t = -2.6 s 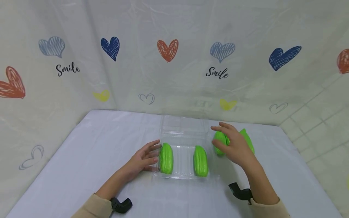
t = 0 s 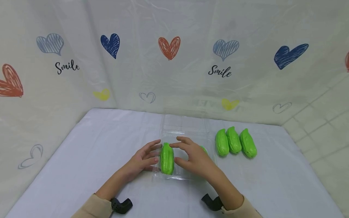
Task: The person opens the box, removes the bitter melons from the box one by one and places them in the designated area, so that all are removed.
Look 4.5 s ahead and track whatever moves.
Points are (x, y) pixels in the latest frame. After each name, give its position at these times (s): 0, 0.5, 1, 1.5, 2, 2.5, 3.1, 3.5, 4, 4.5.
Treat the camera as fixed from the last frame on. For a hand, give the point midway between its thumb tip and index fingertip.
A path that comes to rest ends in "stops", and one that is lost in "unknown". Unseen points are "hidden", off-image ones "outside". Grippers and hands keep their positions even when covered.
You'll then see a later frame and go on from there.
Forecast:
green bitter melon: (167, 159) (167, 159) (172, 158) (174, 157) (176, 153) (177, 152) (179, 152) (182, 147) (185, 143) (188, 144)
right hand: (177, 153) (171, 162) (174, 164) (175, 161) (178, 160) (179, 157) (181, 158) (183, 153) (185, 148) (189, 149)

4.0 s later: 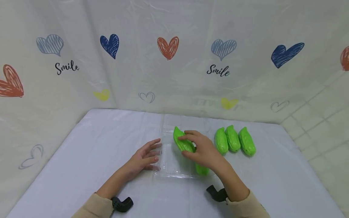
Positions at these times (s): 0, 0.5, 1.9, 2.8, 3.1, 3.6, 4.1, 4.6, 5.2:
green bitter melon: (184, 142) (187, 143) (203, 145) (219, 149) (225, 151) (232, 155) (237, 158) (237, 160) (235, 165)
right hand: (185, 147) (188, 147) (207, 148) (222, 151) (228, 153) (236, 157) (241, 160) (240, 161) (238, 164)

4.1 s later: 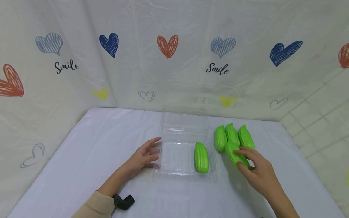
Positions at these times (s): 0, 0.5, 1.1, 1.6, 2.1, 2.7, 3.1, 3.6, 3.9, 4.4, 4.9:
green bitter melon: (237, 156) (236, 158) (234, 162) stops
green bitter melon: (202, 157) (202, 157) (202, 157) (202, 157) (202, 157) (202, 157) (202, 157) (200, 159) (196, 160) (190, 159) (188, 158)
right hand: (240, 158) (239, 158) (238, 161) (237, 157) (228, 146) (211, 143) (202, 143) (194, 150) (196, 151) (192, 154) (190, 158)

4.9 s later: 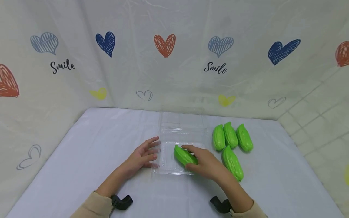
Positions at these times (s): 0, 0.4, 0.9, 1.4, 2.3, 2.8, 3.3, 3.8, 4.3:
green bitter melon: (187, 157) (187, 154) (189, 151) (191, 148) (196, 144) (202, 140) (209, 137) (214, 137) (220, 136)
right hand: (188, 157) (189, 155) (190, 151) (190, 149) (195, 144) (201, 141) (209, 137) (214, 135) (220, 133)

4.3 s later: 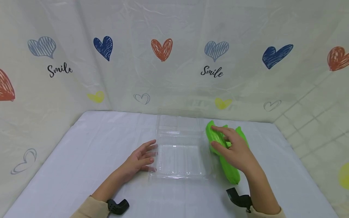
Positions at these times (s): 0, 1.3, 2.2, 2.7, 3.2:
green bitter melon: (216, 139) (222, 139) (236, 150) (240, 156) (241, 160)
right hand: (217, 136) (223, 135) (237, 146) (241, 151) (241, 156)

